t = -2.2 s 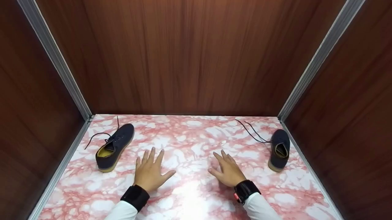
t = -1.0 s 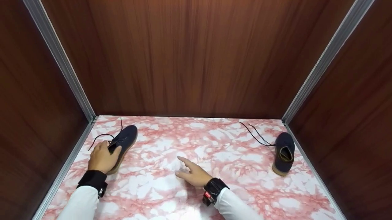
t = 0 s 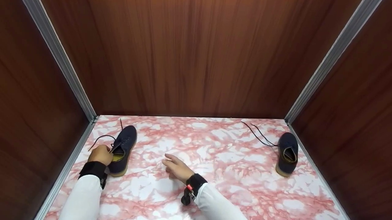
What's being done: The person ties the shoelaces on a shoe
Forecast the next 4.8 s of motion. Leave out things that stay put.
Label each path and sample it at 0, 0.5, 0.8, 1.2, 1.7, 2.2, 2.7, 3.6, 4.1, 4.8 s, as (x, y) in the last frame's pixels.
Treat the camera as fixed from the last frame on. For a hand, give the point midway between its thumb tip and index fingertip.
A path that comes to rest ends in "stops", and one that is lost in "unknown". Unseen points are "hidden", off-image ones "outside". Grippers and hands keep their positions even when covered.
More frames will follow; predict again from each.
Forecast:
navy lace-up shoe with yellow lining: (123, 150) (137, 153) (154, 155) (178, 162) (194, 167) (199, 171) stops
left hand: (114, 151) (131, 155) (148, 157) (172, 163) (189, 167) (195, 173) (198, 174) (198, 175) (198, 174) (193, 168)
right hand: (167, 155) (173, 156) (178, 155) (189, 157) (202, 162) (206, 168) (207, 171) (203, 161) stops

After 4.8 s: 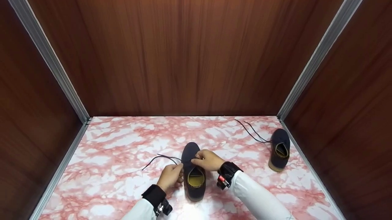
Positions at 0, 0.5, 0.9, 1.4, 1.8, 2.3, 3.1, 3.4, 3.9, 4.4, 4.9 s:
left hand: (186, 166) (189, 166) (189, 167) (188, 167) (189, 167) (188, 168) (188, 167) (186, 165) (181, 151) (185, 134) (208, 135)
right hand: (199, 159) (201, 159) (201, 159) (201, 155) (204, 152) (207, 147) (212, 140) (219, 138) (220, 139) (222, 138) (225, 139)

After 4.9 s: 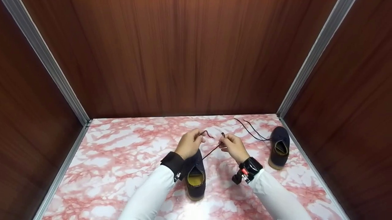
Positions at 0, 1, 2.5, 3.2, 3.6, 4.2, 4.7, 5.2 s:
left hand: (207, 134) (197, 147) (200, 156) (200, 154) (201, 152) (201, 152) (199, 152) (197, 150)
right hand: (223, 138) (222, 133) (200, 126) (217, 149) (215, 158) (216, 164) (216, 163) (220, 158)

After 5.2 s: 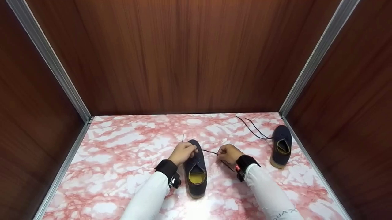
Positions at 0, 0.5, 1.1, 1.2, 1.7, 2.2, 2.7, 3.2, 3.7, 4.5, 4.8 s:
right hand: (221, 156) (226, 150) (221, 145) (220, 144) (214, 140) (203, 140) (197, 145) (200, 150) (205, 151) (208, 157) (206, 157)

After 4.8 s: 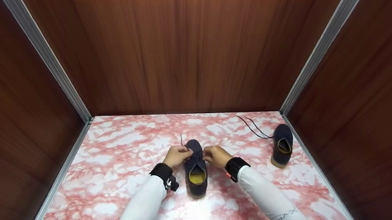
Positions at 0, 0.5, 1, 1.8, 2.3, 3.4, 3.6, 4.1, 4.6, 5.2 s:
left hand: (196, 151) (195, 151) (195, 150) (194, 150) (195, 151) (197, 152) (197, 152) (194, 150) (192, 144) (187, 142)
right hand: (207, 157) (213, 156) (225, 156) (232, 157) (215, 156) (211, 157) (211, 154) (210, 146) (210, 139) (216, 136)

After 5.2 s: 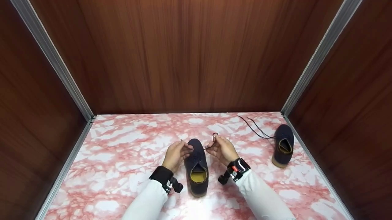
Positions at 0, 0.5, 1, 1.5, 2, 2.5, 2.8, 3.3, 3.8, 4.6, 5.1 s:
left hand: (189, 141) (185, 141) (183, 142) (180, 144) (179, 148) (179, 149) (180, 149) (183, 151) (183, 151) (188, 149) (191, 151)
right hand: (218, 136) (219, 137) (222, 137) (225, 137) (226, 141) (225, 142) (223, 141) (223, 144) (223, 142) (222, 134) (222, 132)

